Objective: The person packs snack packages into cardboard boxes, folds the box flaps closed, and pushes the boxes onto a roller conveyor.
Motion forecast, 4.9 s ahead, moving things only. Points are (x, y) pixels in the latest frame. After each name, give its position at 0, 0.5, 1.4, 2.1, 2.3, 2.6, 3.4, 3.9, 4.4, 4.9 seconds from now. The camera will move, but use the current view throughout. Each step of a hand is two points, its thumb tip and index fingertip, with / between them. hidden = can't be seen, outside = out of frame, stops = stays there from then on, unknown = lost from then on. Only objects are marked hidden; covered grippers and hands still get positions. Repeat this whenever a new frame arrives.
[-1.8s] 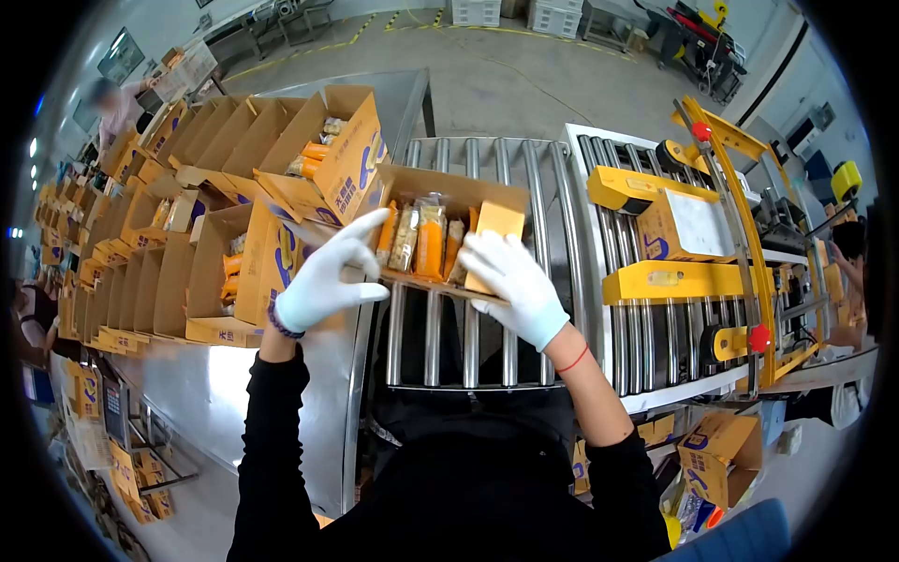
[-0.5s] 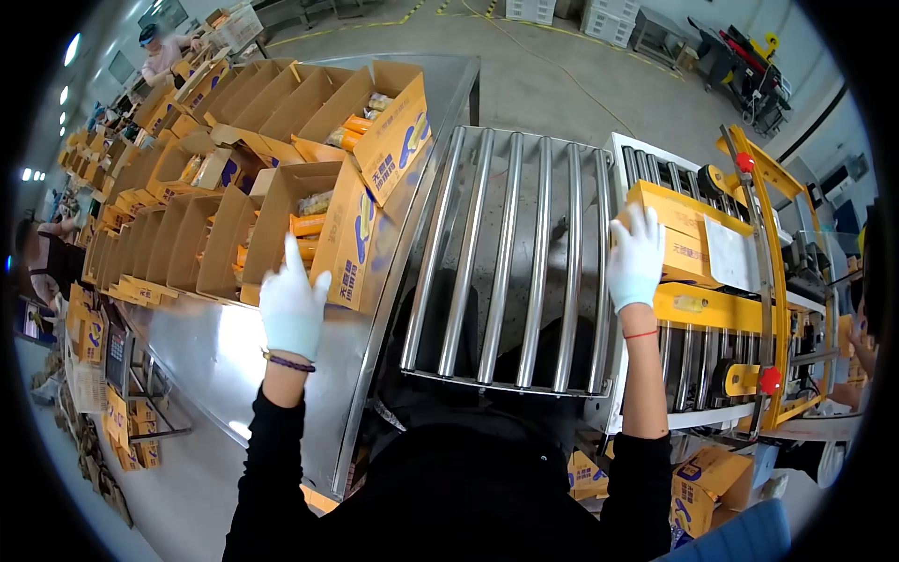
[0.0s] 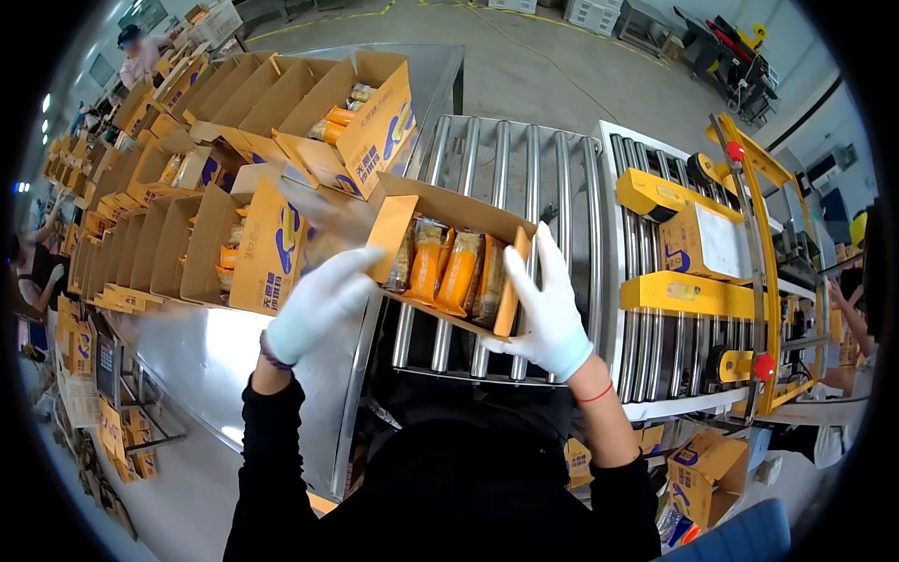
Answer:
yellow cardboard snack box: (452, 260) (453, 243) (649, 221) (712, 250) (712, 250) hidden hidden hidden hidden hidden
yellow cardboard snack box: (246, 250) (246, 250) (246, 250) (484, 234) (484, 239) (473, 248) (656, 226) (691, 250) hidden hidden
yellow cardboard snack box: (174, 249) (174, 249) (174, 249) (174, 249) (174, 249) (174, 249) (243, 245) (416, 268) (420, 257) (500, 236)
left hand: (366, 272)/(361, 234) (416, 220)/(395, 196) (571, 237)/(563, 205) (416, 274)/(413, 260) (444, 242)/(438, 221) (428, 213)/(419, 201) (286, 258)/(260, 222) (314, 237)/(294, 214) (418, 252)/(390, 228) (443, 207)/(443, 197)
right hand: (492, 336)/(504, 249) (502, 260)/(512, 198) (583, 219)/(597, 177) (510, 299)/(509, 255) (517, 279)/(516, 247) (504, 280)/(515, 196) (623, 230)/(621, 207) (478, 329)/(464, 271) (467, 277)/(464, 204) (534, 304)/(539, 239)

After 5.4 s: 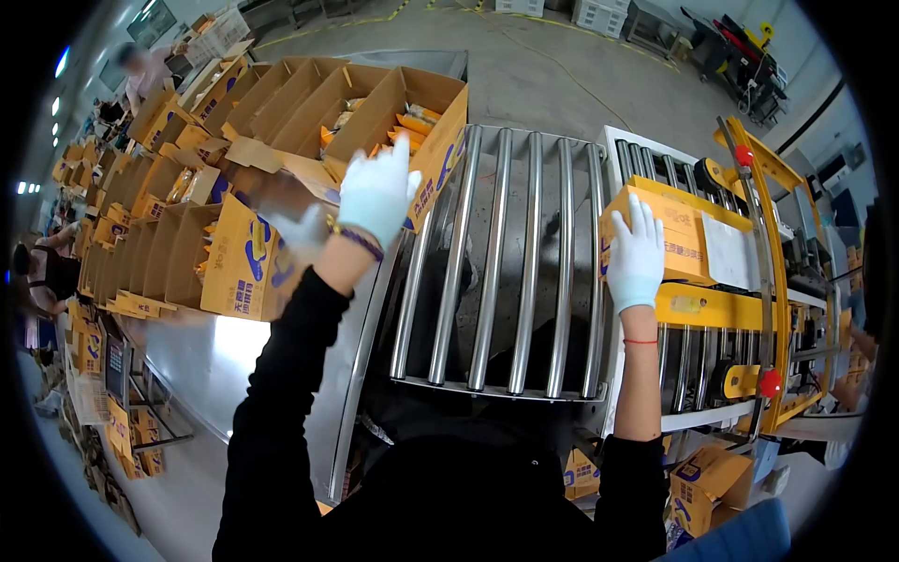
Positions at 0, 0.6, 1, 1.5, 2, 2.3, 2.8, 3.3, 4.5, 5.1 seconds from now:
yellow cardboard snack box: (657, 236) (705, 250) hidden hidden hidden hidden hidden hidden hidden hidden
yellow cardboard snack box: (405, 140) (485, 196) (493, 192) (494, 206) (652, 241) (693, 266) (693, 266) hidden hidden hidden
yellow cardboard snack box: (337, 119) (337, 119) (337, 119) (337, 119) (337, 119) (347, 144) (474, 207) (500, 220) (713, 258) hidden
yellow cardboard snack box: (292, 108) (292, 108) (292, 108) (292, 108) (292, 108) (292, 108) (292, 108) (292, 108) (515, 200) (549, 218)
left hand: (415, 175)/(401, 148) (430, 160)/(425, 147) (475, 181)/(464, 153) (451, 151)/(435, 145) (479, 187)/(465, 153) (396, 162)/(382, 158) (439, 194)/(423, 188) (457, 169)/(450, 164) (479, 195)/(477, 175) (528, 189)/(509, 170)
right hand: (614, 241)/(622, 210) (509, 303)/(546, 234) (510, 261)/(510, 235) (523, 278)/(549, 214) (602, 250)/(645, 205) (541, 290)/(550, 241) (504, 253)/(507, 229) (532, 280)/(544, 211) (537, 240)/(541, 226) (569, 263)/(588, 198)

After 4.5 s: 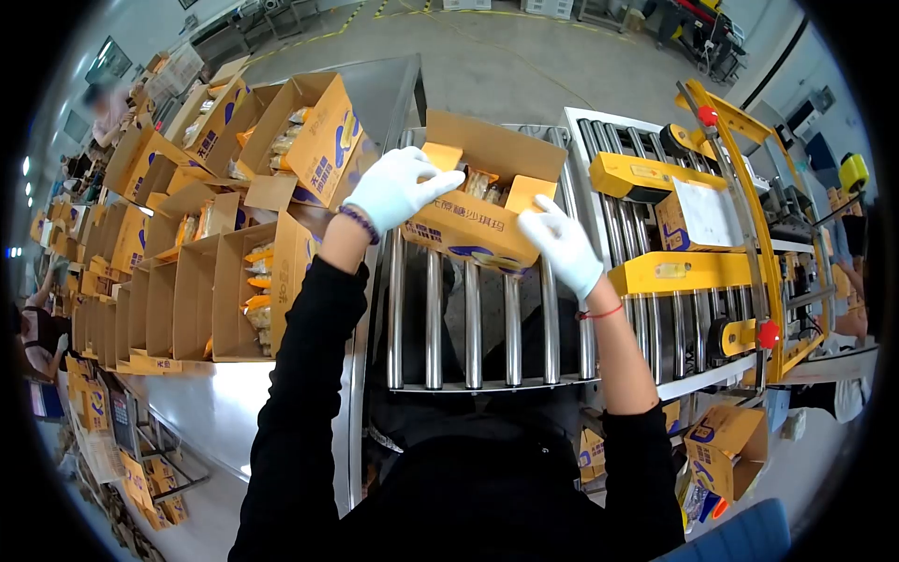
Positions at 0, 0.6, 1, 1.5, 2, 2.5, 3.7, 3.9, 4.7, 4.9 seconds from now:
yellow cardboard snack box: (480, 197) (518, 208) (624, 220) (669, 226) hidden hidden hidden hidden hidden hidden
yellow cardboard snack box: (263, 291) (263, 291) (263, 291) (386, 254) (385, 245) (456, 234) (699, 222) hidden hidden hidden
yellow cardboard snack box: (309, 138) (309, 138) (309, 138) (309, 138) (309, 138) (309, 138) (523, 209) (517, 208) (622, 225) (664, 237)
yellow cardboard snack box: (197, 298) (197, 298) (197, 298) (197, 298) (197, 298) (197, 298) (197, 298) (197, 298) (197, 298) (267, 308)
left hand: (448, 196)/(443, 177) (496, 183)/(475, 166) (308, 287)/(276, 250) (315, 247)/(304, 213) (369, 209)/(355, 204) (401, 206)/(402, 197) (449, 234)/(457, 208) (476, 189)/(459, 168) (384, 287)/(356, 235) (295, 326)/(281, 310)
right hand: (511, 231)/(513, 217) (547, 249)/(556, 183) (597, 225)/(610, 185) (471, 323)/(466, 251) (428, 232)/(427, 191) (512, 287)/(517, 217) (534, 262)/(535, 230) (533, 220)/(546, 156) (596, 216)/(601, 175) (582, 233)/(575, 203)

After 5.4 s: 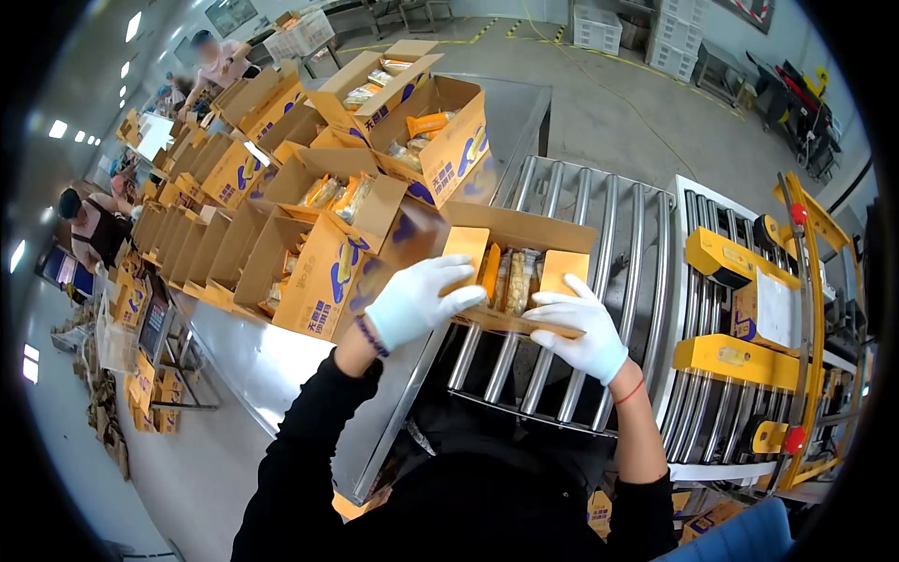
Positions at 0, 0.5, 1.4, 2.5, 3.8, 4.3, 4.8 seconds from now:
yellow cardboard snack box: (517, 274) (505, 281) (739, 295) hidden hidden hidden hidden
yellow cardboard snack box: (433, 138) (433, 138) (432, 135) (572, 241) (758, 323) hidden hidden
yellow cardboard snack box: (334, 194) (334, 194) (334, 194) (334, 194) (498, 273) (500, 270) (598, 262)
left hand: (470, 293)/(468, 273) (458, 241)/(446, 227) (444, 167)/(433, 159) (573, 163)/(560, 169) (423, 214)/(408, 186) (515, 240)/(500, 215) (565, 236)/(547, 218)
right hand: (540, 339)/(534, 311) (526, 335)/(539, 262) (687, 297)/(688, 278) (579, 288)/(621, 228) (545, 346)/(599, 283) (538, 278)/(553, 214) (588, 304)/(628, 241)

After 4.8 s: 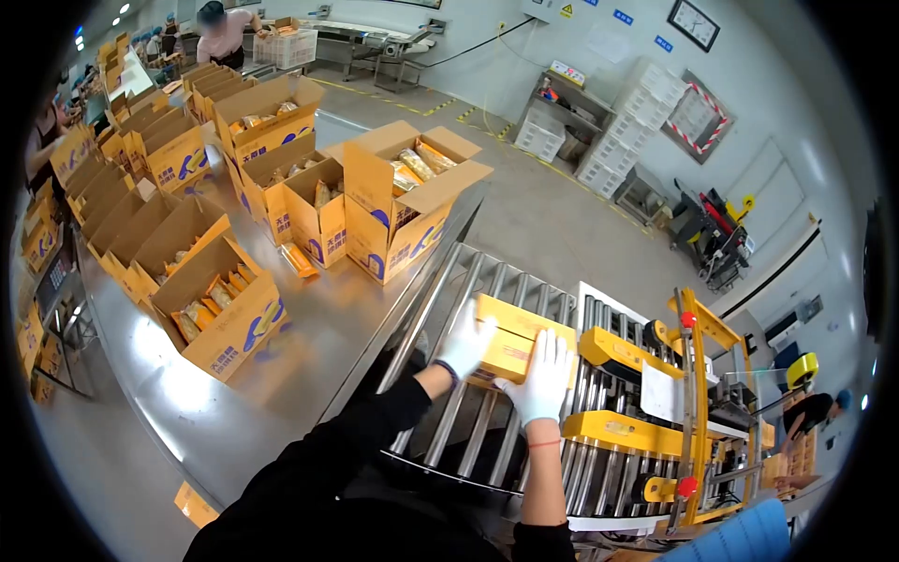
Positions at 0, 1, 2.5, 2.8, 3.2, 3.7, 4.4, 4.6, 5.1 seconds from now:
yellow cardboard snack box: (520, 346) (658, 397) hidden hidden hidden hidden hidden hidden hidden
yellow cardboard snack box: (412, 171) (446, 155) (509, 358) (525, 374) (554, 355) (635, 368) (659, 386) hidden hidden
yellow cardboard snack box: (398, 239) (398, 239) (398, 239) (398, 239) (398, 239) (399, 221) (469, 338) (457, 344) (474, 345)
left hand: (489, 321)/(474, 303) (403, 140)/(419, 121) (443, 352)/(439, 317) (447, 353)/(446, 320) (499, 330)/(490, 314) (416, 224)/(401, 217) (456, 316)/(453, 287) (448, 309)/(429, 284) (461, 301)/(456, 295)
right hand: (502, 378)/(544, 332) (456, 474)/(450, 458) (452, 417)/(465, 380) (509, 342)/(531, 322) (515, 396)/(555, 347) (584, 375)/(600, 349) (503, 359)/(516, 323) (491, 357)/(524, 318) (490, 402)/(519, 351)

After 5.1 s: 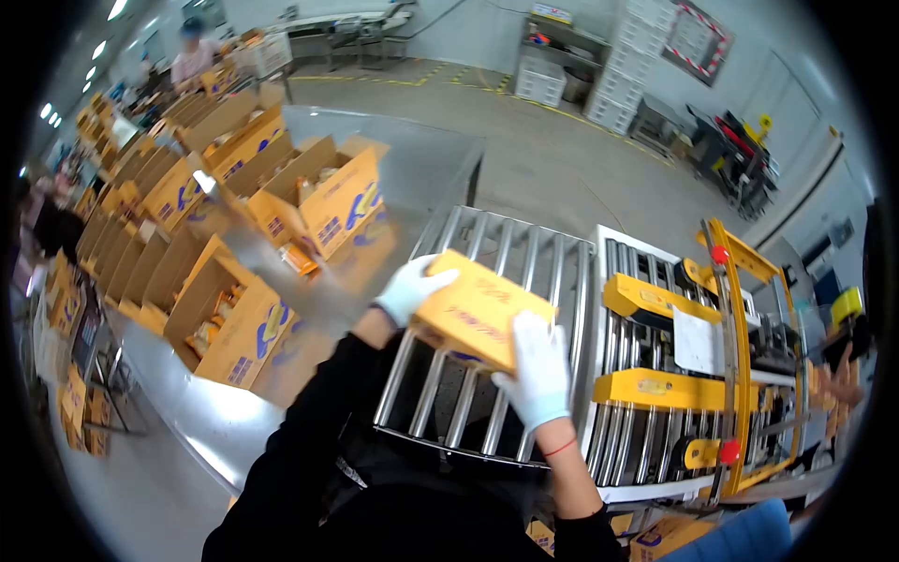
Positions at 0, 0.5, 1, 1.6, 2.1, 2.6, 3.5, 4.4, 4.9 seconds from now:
yellow cardboard snack box: (482, 312) (635, 327) hidden hidden hidden hidden hidden hidden hidden
yellow cardboard snack box: (229, 318) (229, 318) (346, 338) (421, 326) (579, 315) (651, 333) hidden hidden hidden
yellow cardboard snack box: (324, 197) (324, 197) (324, 197) (324, 197) (324, 197) (381, 231) (450, 302) (641, 332) (673, 344)
orange snack packet: (298, 260) (298, 260) (298, 260) (298, 260) (298, 260) (298, 260) (298, 260) (347, 324) hidden
left hand: (451, 269)/(449, 263) (380, 325)/(378, 287) (324, 303)/(310, 281) (392, 306)/(366, 285) (545, 314)/(535, 292) (385, 261)/(384, 251) (425, 274)/(396, 248) (330, 328)/(342, 305) (259, 247)/(246, 218)
right hand: (499, 375)/(521, 316) (603, 331)/(620, 296) (435, 411)/(436, 368) (455, 338)/(460, 285) (537, 348)/(573, 294) (602, 344)/(608, 317) (472, 306)/(492, 250) (605, 336)/(625, 298) (556, 384)/(551, 370)

